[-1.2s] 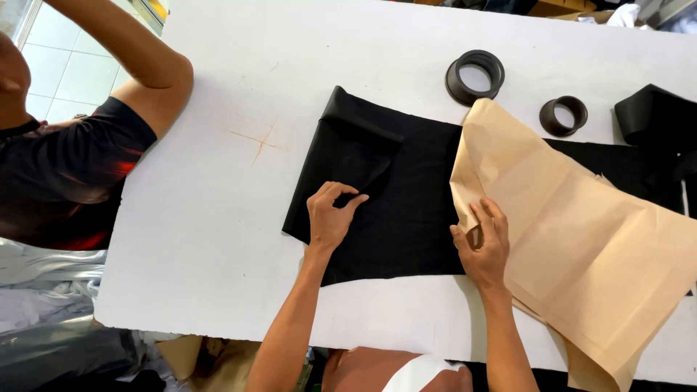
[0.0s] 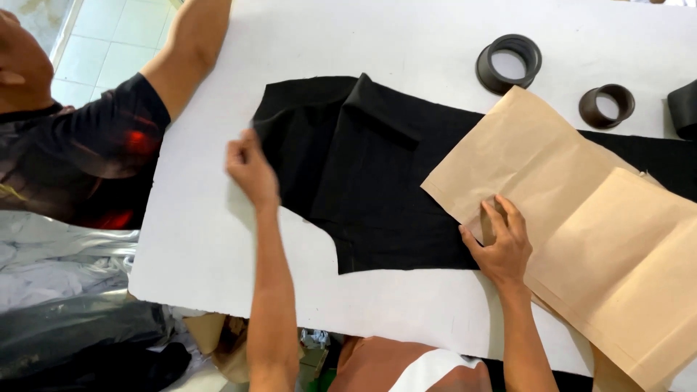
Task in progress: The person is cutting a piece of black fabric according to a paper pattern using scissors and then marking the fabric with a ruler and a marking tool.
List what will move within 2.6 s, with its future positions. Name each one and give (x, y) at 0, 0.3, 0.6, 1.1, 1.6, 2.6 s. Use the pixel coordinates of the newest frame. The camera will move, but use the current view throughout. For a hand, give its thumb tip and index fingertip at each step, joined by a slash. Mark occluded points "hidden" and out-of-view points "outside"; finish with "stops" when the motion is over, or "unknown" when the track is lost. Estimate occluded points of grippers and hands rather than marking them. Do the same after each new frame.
brown paper pattern: (566, 223) (580, 231) (593, 235) (583, 234) outside outside
black fabric trouser piece: (387, 180) (405, 181) (393, 175) stops
left hand: (255, 135)/(264, 149) (420, 203)/(403, 190) (395, 191)/(389, 185) (447, 172)/(445, 165) (587, 220)/(551, 197) (635, 258)/(603, 233)
right hand: (460, 226)/(484, 205) (467, 222)/(480, 207) (516, 234)/(534, 226) outside outside outside

